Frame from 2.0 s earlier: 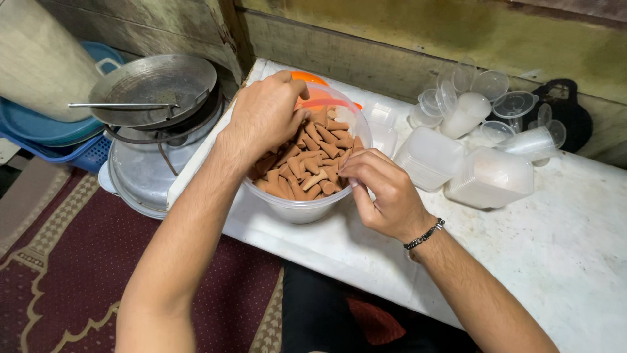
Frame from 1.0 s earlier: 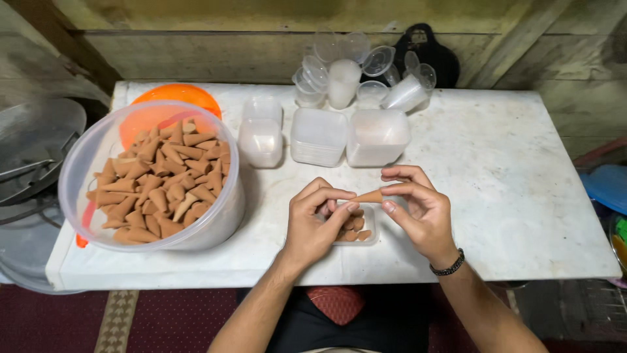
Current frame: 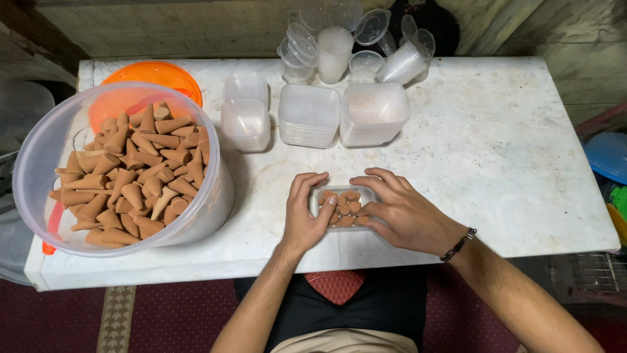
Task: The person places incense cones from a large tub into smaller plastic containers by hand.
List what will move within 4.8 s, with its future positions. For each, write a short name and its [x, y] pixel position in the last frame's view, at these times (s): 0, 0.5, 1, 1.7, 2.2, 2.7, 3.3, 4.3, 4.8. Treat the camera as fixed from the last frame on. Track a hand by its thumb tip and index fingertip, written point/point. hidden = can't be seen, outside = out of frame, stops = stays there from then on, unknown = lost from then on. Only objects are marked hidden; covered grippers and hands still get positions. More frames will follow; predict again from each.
brown incense cone: hidden hidden hidden hidden hidden hidden hidden [355, 179] [371, 194]
left hand: [333, 197]/[327, 175] [334, 196]/[329, 175] [333, 196]/[328, 175] [311, 206]/[305, 181] [110, 191]/[116, 166] [82, 153]/[85, 139] [127, 123]/[117, 129] [350, 193]/[336, 188] [369, 204]/[365, 202]
right hand: [369, 224]/[363, 217] [368, 223]/[357, 220] [370, 219]/[361, 212] [337, 209]/[329, 198] [214, 224]/[195, 216] [192, 216]/[182, 210] [200, 219]/[187, 208] [376, 173]/[369, 166] [379, 195]/[374, 185]

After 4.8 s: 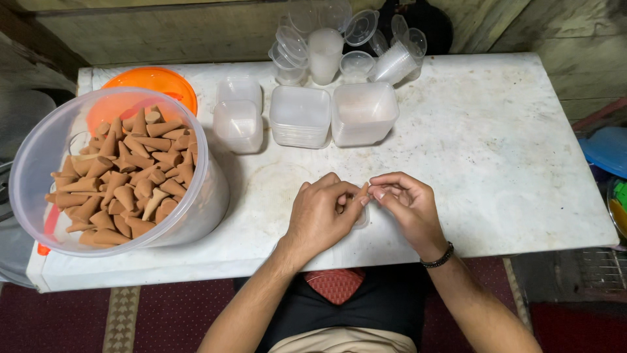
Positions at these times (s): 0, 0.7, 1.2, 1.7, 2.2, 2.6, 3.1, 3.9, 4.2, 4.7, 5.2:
brown incense cone: [365, 190] [394, 181] [369, 186] [361, 191] [355, 194] stops
left hand: [363, 200]/[359, 197] [361, 224]/[356, 217] [365, 233]/[356, 216] [360, 235]/[355, 216] [358, 237]/[354, 215] [348, 240]/[342, 214] [117, 172]/[134, 159] [90, 142]/[98, 142] [130, 138]/[120, 136] [152, 143]/[130, 136] [152, 172]/[127, 150]
right hand: [374, 191]/[369, 181] [399, 191]/[401, 179] [378, 191]/[374, 180] [357, 197]/[364, 197] [363, 197]/[366, 195] [365, 192]/[364, 181] [246, 204]/[233, 189] [178, 232]/[162, 204] [179, 232]/[163, 202] [185, 237]/[169, 206] [212, 221]/[194, 190]

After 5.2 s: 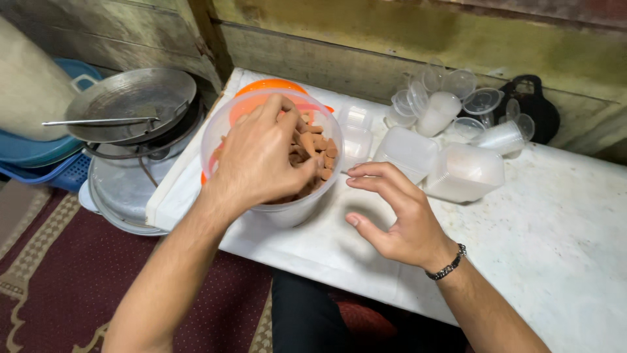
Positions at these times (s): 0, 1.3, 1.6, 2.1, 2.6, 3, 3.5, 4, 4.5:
brown incense cone: [308, 144] [453, 251] [440, 252] hidden hidden hidden hidden hidden hidden
left hand: [310, 161]/[297, 139] [435, 272]/[429, 262] [431, 272]/[422, 263] [432, 273]/[420, 264] [429, 274]/[422, 264] [427, 272]/[417, 262] [423, 273]/[434, 238] [426, 277]/[434, 244] [427, 280]/[431, 259]
right hand: [349, 215]/[347, 185] [459, 257]/[458, 253] [448, 260]/[447, 256] [443, 263]/[444, 265] [454, 267]/[448, 267] [455, 271]/[445, 268] [452, 285]/[435, 272] [457, 287]/[435, 271] [456, 272]/[445, 264]

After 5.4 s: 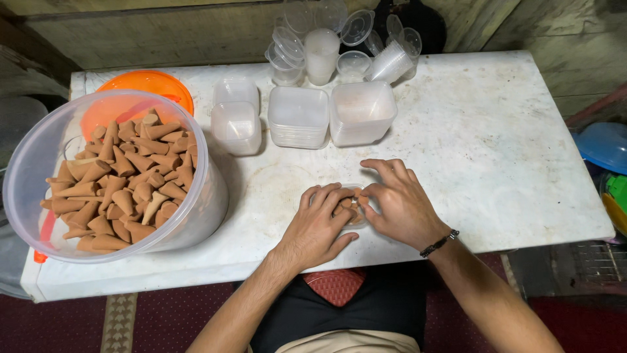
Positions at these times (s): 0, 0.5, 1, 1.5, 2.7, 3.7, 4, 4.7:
left hand: [356, 235]/[348, 220] [353, 236]/[347, 220] [353, 237]/[347, 221] [352, 236]/[347, 219] [350, 235]/[349, 217] [51, 207]/[49, 184] [11, 201]/[19, 182] [132, 143]/[127, 136]
right hand: [368, 208]/[367, 198] [366, 209]/[365, 201] [365, 209]/[366, 199] [364, 210]/[371, 203] [366, 214]/[368, 209] [176, 163]/[142, 172] [172, 149]/[145, 158] [177, 135]/[152, 145]

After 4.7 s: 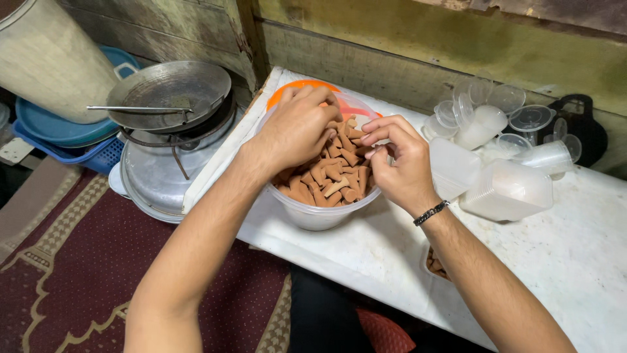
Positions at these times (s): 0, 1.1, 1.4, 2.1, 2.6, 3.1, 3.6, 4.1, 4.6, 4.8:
brown incense cone: hidden [526, 263] [511, 276] [504, 276] [497, 283] [477, 284] hidden hidden hidden hidden
left hand: [331, 134]/[331, 128] [505, 257]/[507, 253] [474, 293]/[467, 281] [472, 293]/[464, 279] [478, 297]/[464, 282] [469, 296]/[460, 282] [471, 294]/[459, 282] [470, 296]/[459, 281] [467, 295]/[459, 278] [464, 294]/[463, 276]
right hand: [383, 144]/[366, 144] [535, 275]/[537, 260] [524, 289]/[526, 278] [513, 288]/[514, 278] [506, 293]/[505, 287] [488, 292]/[485, 289] [471, 286]/[469, 286] [473, 288]/[472, 289] [475, 290]/[472, 291] [487, 292]/[477, 290]

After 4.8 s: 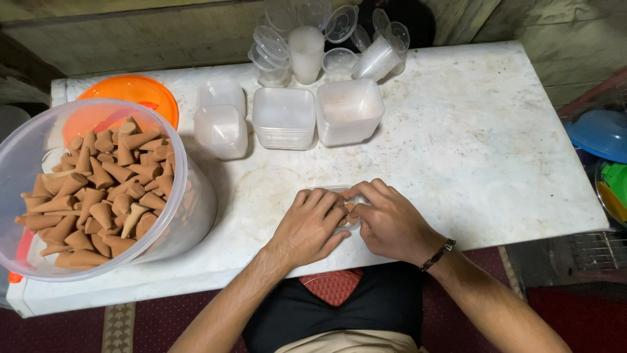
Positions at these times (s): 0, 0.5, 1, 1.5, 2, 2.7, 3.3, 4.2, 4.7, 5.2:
left hand: [348, 233]/[341, 216] [346, 233]/[340, 197] [329, 222]/[325, 191] [310, 210]/[315, 187] [310, 212]/[313, 185] [315, 213]/[308, 184] [275, 135]/[250, 110] [277, 139]/[244, 116] [283, 136]/[249, 120] [294, 143]/[243, 105]
right hand: [365, 219]/[358, 221] [369, 218]/[357, 220] [359, 225]/[348, 227] [352, 223]/[342, 224] [345, 204]/[337, 202] [292, 133]/[292, 130] [286, 132]/[293, 131] [285, 132]/[297, 131] [290, 130]/[296, 126] [290, 130]/[296, 130]

